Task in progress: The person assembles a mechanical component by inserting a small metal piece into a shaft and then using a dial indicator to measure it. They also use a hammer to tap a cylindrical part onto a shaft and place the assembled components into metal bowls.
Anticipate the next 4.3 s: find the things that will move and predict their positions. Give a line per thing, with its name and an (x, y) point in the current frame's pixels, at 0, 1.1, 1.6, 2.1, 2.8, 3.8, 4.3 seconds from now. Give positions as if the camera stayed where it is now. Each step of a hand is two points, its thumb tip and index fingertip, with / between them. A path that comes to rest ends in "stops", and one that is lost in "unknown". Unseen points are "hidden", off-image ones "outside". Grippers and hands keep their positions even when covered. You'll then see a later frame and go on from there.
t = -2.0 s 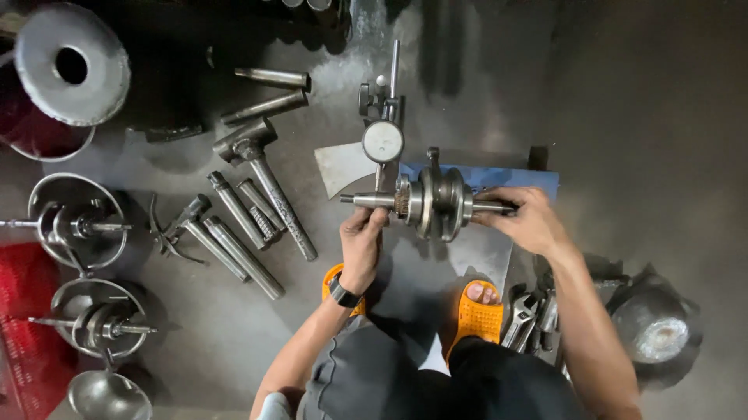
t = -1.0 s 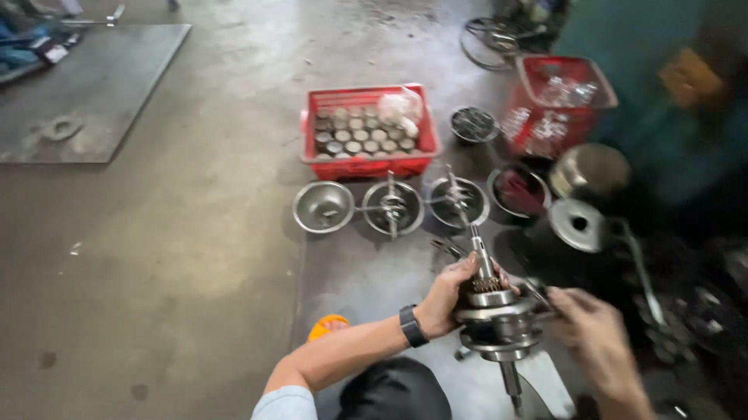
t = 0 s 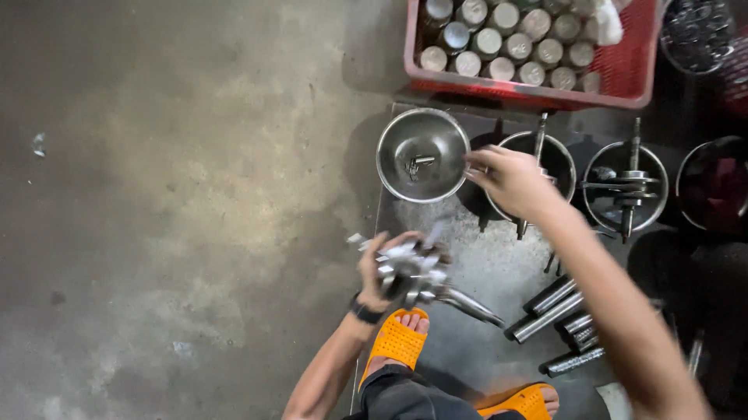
steel crankshaft with gear and connecting rod: (411, 272) (368, 289) (363, 296) (365, 298) (375, 297) (424, 191) (429, 148)
small cylindrical metal pin: (424, 160) (392, 214) (387, 223) (390, 227) (394, 228) (441, 188) (446, 142)
left hand: (395, 232)/(431, 237) (311, 277)/(362, 251) (308, 286)/(360, 261) (313, 286)/(362, 261) (335, 277)/(387, 257) (310, 246)/(329, 245) (320, 340)/(329, 343)
right hand: (469, 180)/(470, 163) (397, 220)/(400, 208) (388, 229)/(393, 217) (392, 234)/(396, 222) (402, 240)/(395, 217) (440, 189)/(434, 159) (452, 142)/(447, 112)

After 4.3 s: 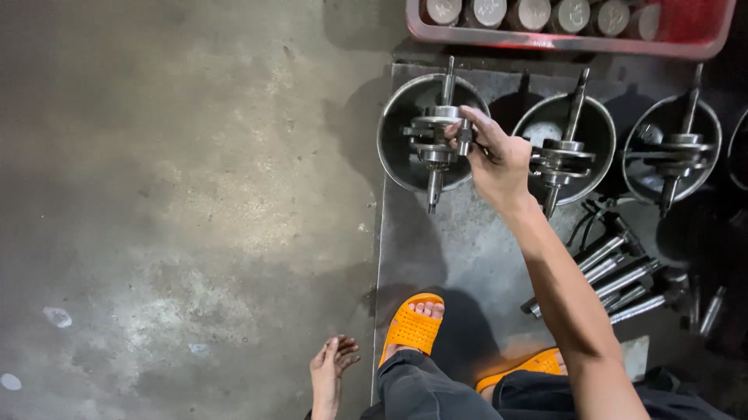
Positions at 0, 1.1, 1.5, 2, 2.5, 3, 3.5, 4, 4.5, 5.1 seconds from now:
steel crankshaft with connecting rod: (562, 162) (562, 162) (575, 169) (649, 340) outside outside outside outside outside outside
small cylindrical metal pin: (464, 138) (357, 135) stops
left hand: (334, 339)/(344, 338) (360, 319)/(367, 321) (364, 315)/(369, 315) (572, 264)/(594, 249) (645, 416)/(662, 404) outside outside outside outside outside
right hand: (471, 138)/(467, 108) (528, 166)/(526, 162) (605, 167)/(614, 167) outside outside outside outside outside outside outside

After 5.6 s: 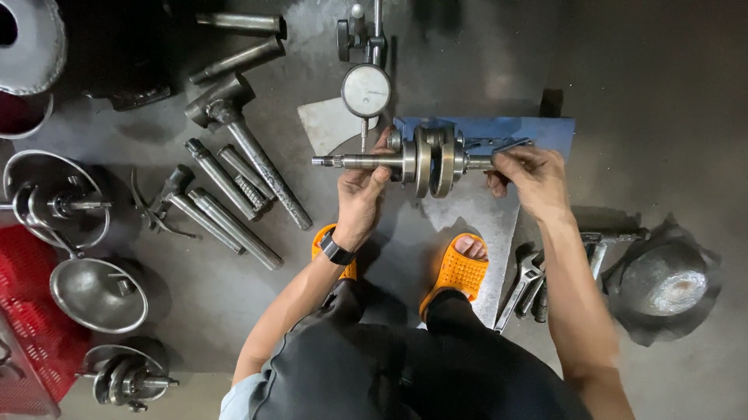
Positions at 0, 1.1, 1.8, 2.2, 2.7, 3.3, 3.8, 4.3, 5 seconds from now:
steel crankshaft with connecting rod: (432, 161) (434, 161) (431, 162) (437, 160) (437, 159) (443, 161) (442, 162) (460, 167) (450, 163)
dial indicator on magnetic stand: (366, 82) (366, 82) (366, 82) (366, 82) (366, 82) (366, 82) (366, 82) (383, 85) (346, 90)
left hand: (391, 166)/(394, 151) (373, 211)/(379, 207) (373, 210)/(379, 208) (370, 213)/(378, 211) (373, 215)/(378, 212) (375, 212)/(378, 211) (346, 93)/(313, 38) (358, 67)/(356, 13) (318, 71)/(317, 12)
right hand: (494, 154)/(495, 178) (486, 171)/(493, 153) (495, 157)/(493, 170) (500, 172)/(498, 152) (501, 172)/(500, 147) (512, 164)/(507, 154) (512, 170)/(510, 150) (532, 178)/(530, 167) (524, 156)/(507, 150)

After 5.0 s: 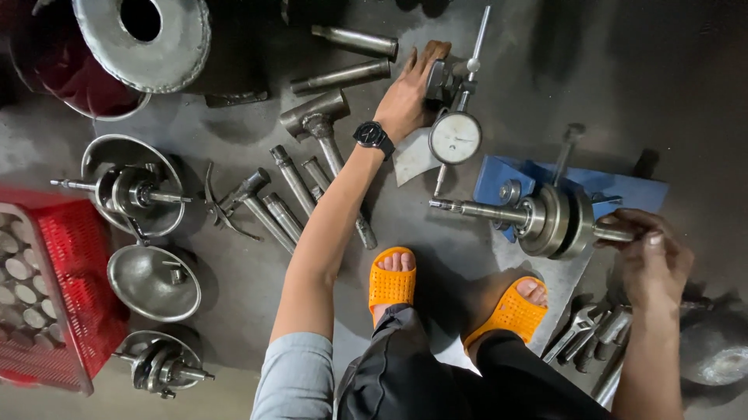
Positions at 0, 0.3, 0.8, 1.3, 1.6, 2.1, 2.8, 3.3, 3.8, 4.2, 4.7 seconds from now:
left hand: (420, 100)/(441, 47) (427, 122)/(411, 97) (425, 106)/(423, 131) (459, 100)/(471, 99) (457, 103)/(471, 103) (452, 99)/(471, 106) (436, 111)/(440, 114) (424, 114)/(422, 56) (441, 97)/(433, 48) stops
right hand: (650, 234)/(625, 220) (665, 226)/(629, 225) (656, 229)/(642, 223) (634, 225)/(641, 231) (635, 223)/(639, 231) (639, 224)/(649, 232) (606, 248)/(620, 223) (615, 237)/(610, 230) (640, 228)/(616, 218) (631, 232)/(631, 230) (633, 231)/(623, 225)

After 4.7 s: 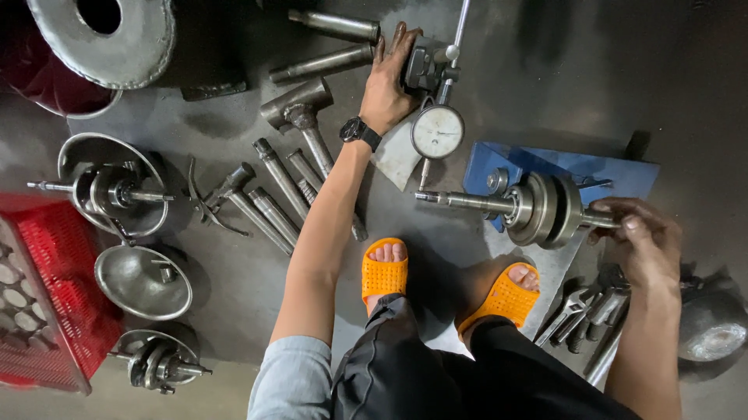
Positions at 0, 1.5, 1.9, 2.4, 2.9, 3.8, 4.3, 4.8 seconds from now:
steel crankshaft with connecting rod: (543, 210) (545, 210) (543, 209) (543, 210) (543, 211) (572, 286) (622, 286) (547, 223)
left hand: (428, 86)/(416, 30) (428, 88)/(417, 30) (424, 89)/(416, 29) (430, 92)/(417, 30) (419, 85)/(419, 31) (418, 231)/(438, 203) (675, 251)/outside (508, 244)/(505, 234)
right hand: (623, 216)/(613, 210) (615, 219)/(611, 210) (604, 234)/(610, 214) (664, 210)/(633, 199) (640, 185)/(642, 154) (640, 352)/(641, 343) outside (626, 255)/(631, 232)

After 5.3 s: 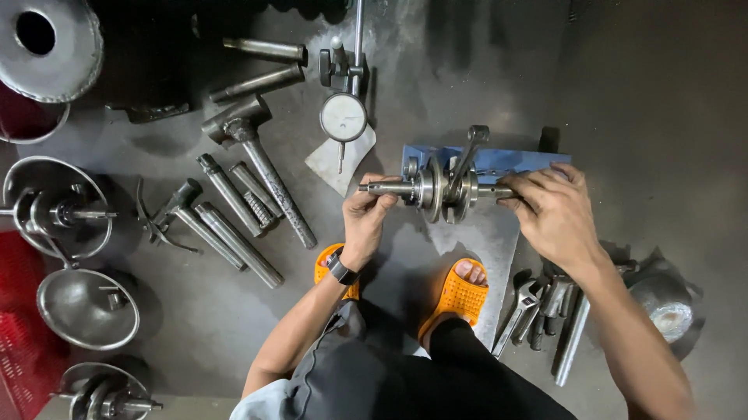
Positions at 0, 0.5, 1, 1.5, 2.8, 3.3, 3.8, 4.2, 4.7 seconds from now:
steel crankshaft with connecting rod: (446, 190) (446, 189) (445, 194) (449, 197) (451, 202) stops
dial indicator on magnetic stand: (344, 108) (344, 108) (344, 108) (344, 115) (401, 126) stops
left hand: (397, 193)/(401, 191) (393, 190)/(400, 185) (338, 182)/(330, 165) (357, 105)/(330, 55) (381, 103)/(373, 48) stops
right hand: (503, 199)/(502, 184) (518, 201)/(519, 174) (532, 200)/(529, 193) (543, 185)/(532, 202) (546, 199)/(532, 192) (538, 204)/(533, 196) (545, 195)/(536, 191) (536, 214)/(534, 196) (535, 205)/(532, 198)

